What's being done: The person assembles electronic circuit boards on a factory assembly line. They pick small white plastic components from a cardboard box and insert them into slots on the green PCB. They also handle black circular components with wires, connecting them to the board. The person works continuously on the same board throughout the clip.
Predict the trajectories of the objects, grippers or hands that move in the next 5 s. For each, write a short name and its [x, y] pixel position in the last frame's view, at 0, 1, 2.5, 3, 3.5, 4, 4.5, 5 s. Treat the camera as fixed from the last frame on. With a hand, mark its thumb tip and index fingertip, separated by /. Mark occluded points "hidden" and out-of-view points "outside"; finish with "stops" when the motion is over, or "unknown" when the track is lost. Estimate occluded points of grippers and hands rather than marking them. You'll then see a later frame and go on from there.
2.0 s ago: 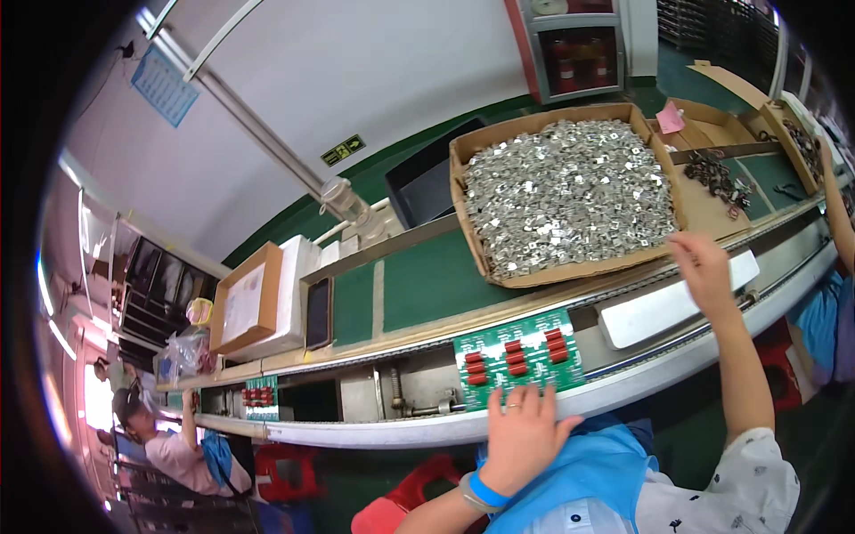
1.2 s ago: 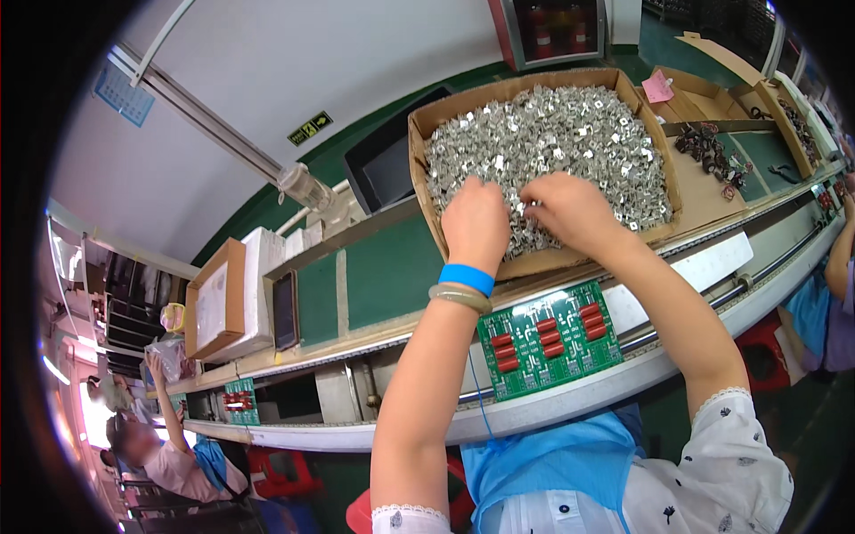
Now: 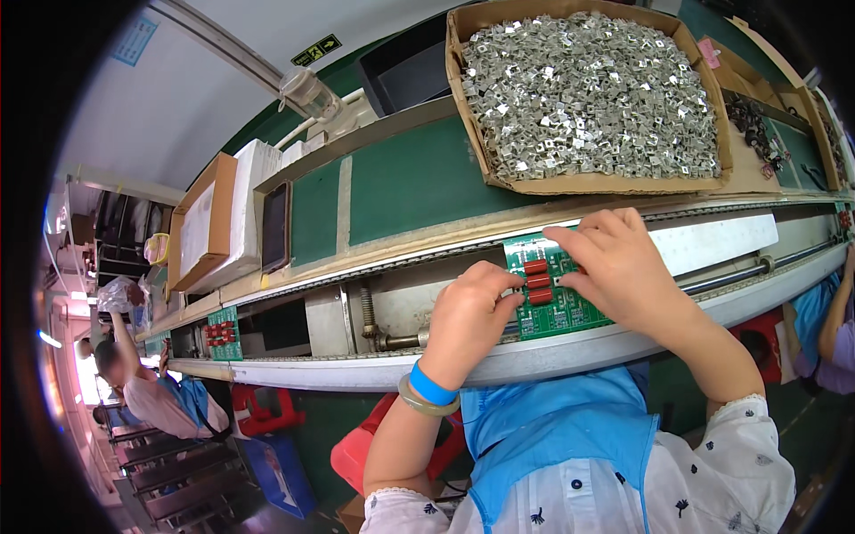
small silver metal terminal: [520, 288] hidden hidden hidden [526, 330] hidden hidden hidden
left hand: [516, 299]/[517, 282] [552, 162]/[546, 151] [552, 295]/[556, 277] [562, 289]/[564, 275] [575, 206]/[576, 194] [626, 128]/[621, 114] [618, 113]/[608, 101] [614, 177]/[612, 158]
right hand: [570, 279]/[554, 236] [581, 152]/[583, 147] [608, 271]/[585, 221] [630, 261]/[625, 188] [644, 150]/[647, 143] [645, 147]/[645, 138] [657, 145]/[655, 128] [661, 259]/[660, 244]

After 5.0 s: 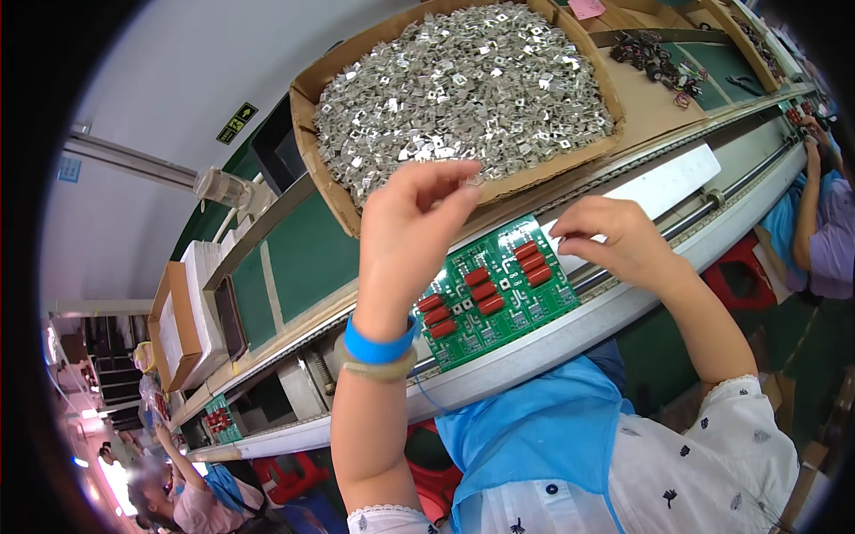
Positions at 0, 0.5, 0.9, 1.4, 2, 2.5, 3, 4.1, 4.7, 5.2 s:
green circuit board with red capacitors: [493, 292] [493, 292] [493, 292] [493, 292] [486, 289] [581, 231] [745, 151] hidden hidden hidden
green circuit board with red capacitors: [220, 421] [220, 421] [220, 421] [220, 421] [220, 421] [220, 421] [220, 421] [220, 421] [242, 407] [297, 383]
small silver metal terminal: [472, 182] [503, 278] [514, 277] [514, 278] [510, 279] hidden hidden hidden hidden hidden
small silver metal terminal: [557, 243] [549, 258] [548, 260] [548, 260] [548, 260] hidden hidden hidden hidden hidden
left hand: [470, 192]/[468, 170] [500, 288]/[500, 268] [508, 286]/[511, 273] [506, 286]/[512, 272] [344, 335]/[343, 326] [357, 350]/[360, 344] [407, 328]/[401, 320] [231, 430]/[237, 421] [220, 439]/[221, 432] [264, 429]/[259, 412]
right hand: [565, 249]/[558, 235] [559, 266]/[531, 228] [561, 261]/[542, 209] [563, 254]/[547, 206] [438, 392]/[437, 371] [501, 338]/[520, 309] [701, 184]/[716, 186] [612, 191]/[622, 182] [624, 184]/[629, 186] [605, 202]/[604, 197]

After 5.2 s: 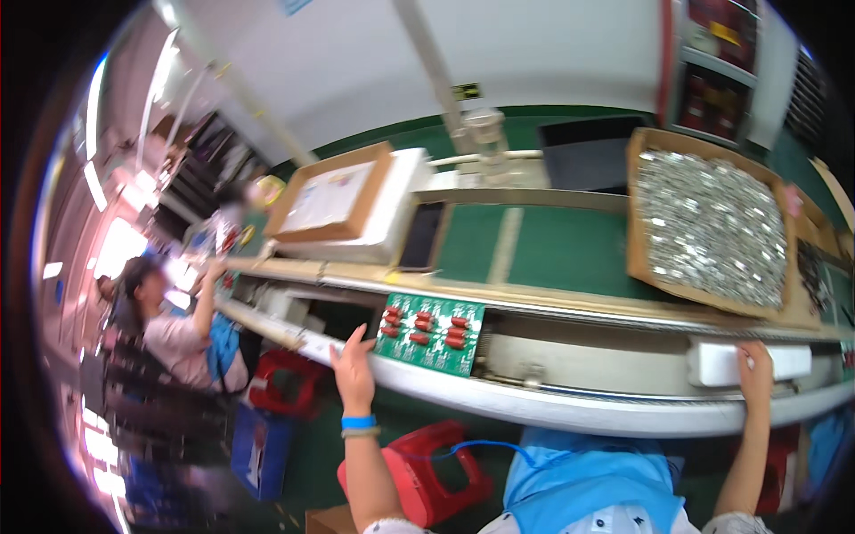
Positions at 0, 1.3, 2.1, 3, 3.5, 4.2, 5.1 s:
green circuit board with red capacitors: [429, 334] [666, 368] stops
small silver metal terminal: hidden hidden [650, 298] [624, 363] [620, 364] hidden hidden
small silver metal terminal: hidden hidden [684, 334] [658, 359] stops
left hand: [360, 346]/[364, 328] [681, 229]/[672, 222] [649, 303]/[651, 286] [618, 370]/[622, 356] [618, 369]/[620, 357] [682, 252]/[679, 247] [678, 332]/[682, 319]
right hand: [742, 353]/[742, 349] [699, 244]/[702, 238] [680, 348]/[680, 329] [661, 367]/[663, 348] [716, 299]/[717, 293] [698, 251]/[699, 248] [699, 364]/[697, 349]

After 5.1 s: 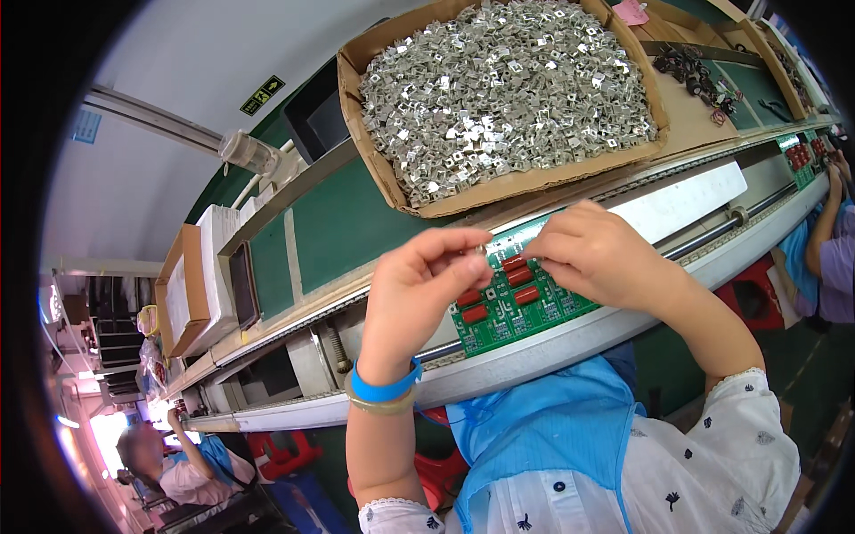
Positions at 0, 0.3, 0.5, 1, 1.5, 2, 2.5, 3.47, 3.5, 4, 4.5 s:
small silver metal terminal: [481, 251] [487, 292] [489, 291] [495, 289] [497, 289] [500, 288] [503, 287] [503, 287] [503, 287] hidden hidden
small silver metal terminal: hidden hidden hidden hidden hidden hidden hidden hidden hidden [512, 251] [540, 266]
small silver metal terminal: hidden hidden hidden hidden hidden hidden hidden hidden hidden [589, 212] [583, 255]
left hand: [476, 260]/[482, 235] [477, 293]/[479, 272] [482, 295]/[479, 277] [493, 297]/[494, 282] [489, 297]/[493, 287] [491, 299]/[492, 285] [487, 218]/[479, 206] [508, 146]/[504, 134] [509, 151]/[503, 141] [509, 256]/[518, 238] [536, 277]/[538, 260]
right hand: [554, 268]/[536, 253] [555, 269]/[527, 248] [556, 269]/[528, 250] [552, 273]/[528, 245] [550, 276]/[533, 236] [554, 269]/[536, 229] [574, 152]/[571, 150] [549, 146]/[543, 138] [549, 144]/[542, 136] [599, 218]/[592, 206] [593, 264]/[588, 251]

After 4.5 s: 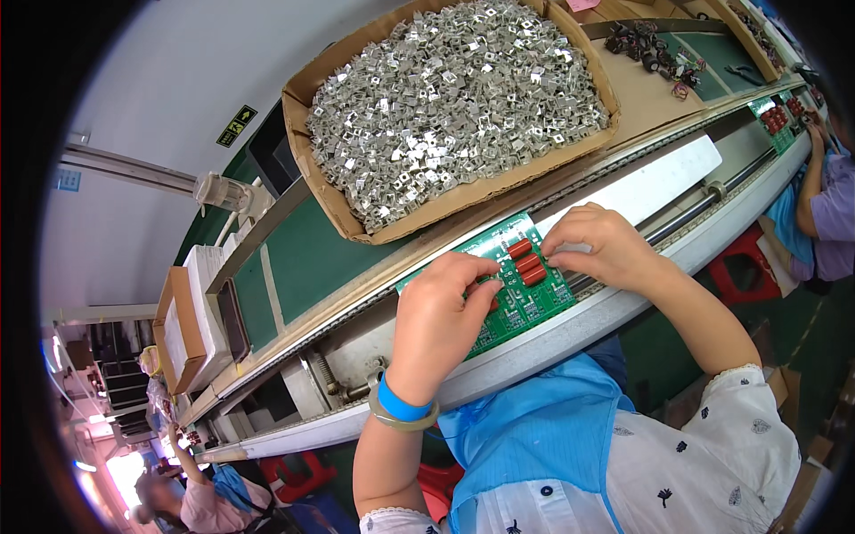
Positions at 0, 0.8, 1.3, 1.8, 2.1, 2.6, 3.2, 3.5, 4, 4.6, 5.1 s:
green circuit board with red capacitors: [488, 287] [488, 287] [488, 287] [517, 267] [557, 252] [561, 251] [568, 246] stops
black round component with wires: hidden hidden hidden hidden hidden [654, 64] [567, 336] [584, 374] [538, 330] [565, 340] [575, 338]
left hand: [494, 288]/[494, 270] [510, 284]/[511, 268] [420, 322]/[376, 305] [469, 332]/[446, 298] [504, 313]/[478, 275] [504, 316]/[485, 278] [551, 343]/[567, 303] [571, 384]/[591, 341] [515, 341]/[529, 293] [559, 358]/[545, 306] [566, 353]/[552, 300]
right hand: [557, 265]/[550, 253] [562, 261]/[559, 245] [594, 224]/[592, 220] [605, 146]/[603, 142] [645, 78]/[653, 71] [647, 75]/[654, 53] [594, 379]/[592, 294] [561, 360]/[511, 231] [550, 369]/[533, 340] [574, 363]/[545, 321] [579, 368]/[557, 322]

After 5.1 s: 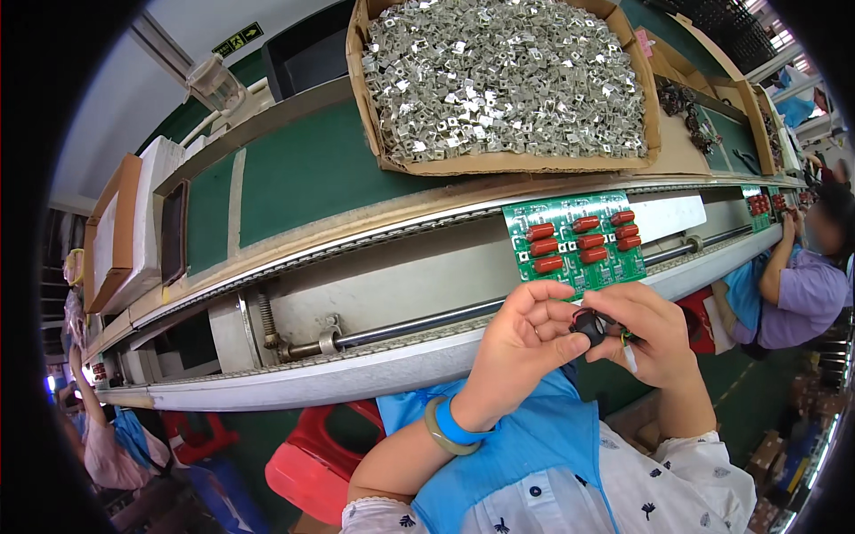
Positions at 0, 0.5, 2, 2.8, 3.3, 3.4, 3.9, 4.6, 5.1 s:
black round component with wires: [589, 327] [594, 281] [558, 285] [560, 286] [548, 291] [544, 291] [534, 296] stops
left hand: [578, 341]/[568, 288] [531, 337]/[530, 316] [547, 349]/[538, 315] [545, 320]/[554, 281] [542, 302]/[541, 283] [541, 305]/[538, 286] [528, 316]/[536, 286] [531, 312]/[536, 283] [526, 314]/[532, 280]
right hand: [584, 358]/[584, 306] [593, 301]/[593, 265] [564, 304]/[559, 277] [572, 301]/[568, 273] [545, 346]/[551, 318] [544, 351]/[551, 325] [567, 345]/[574, 307] [571, 340]/[573, 311] [574, 334]/[574, 310]

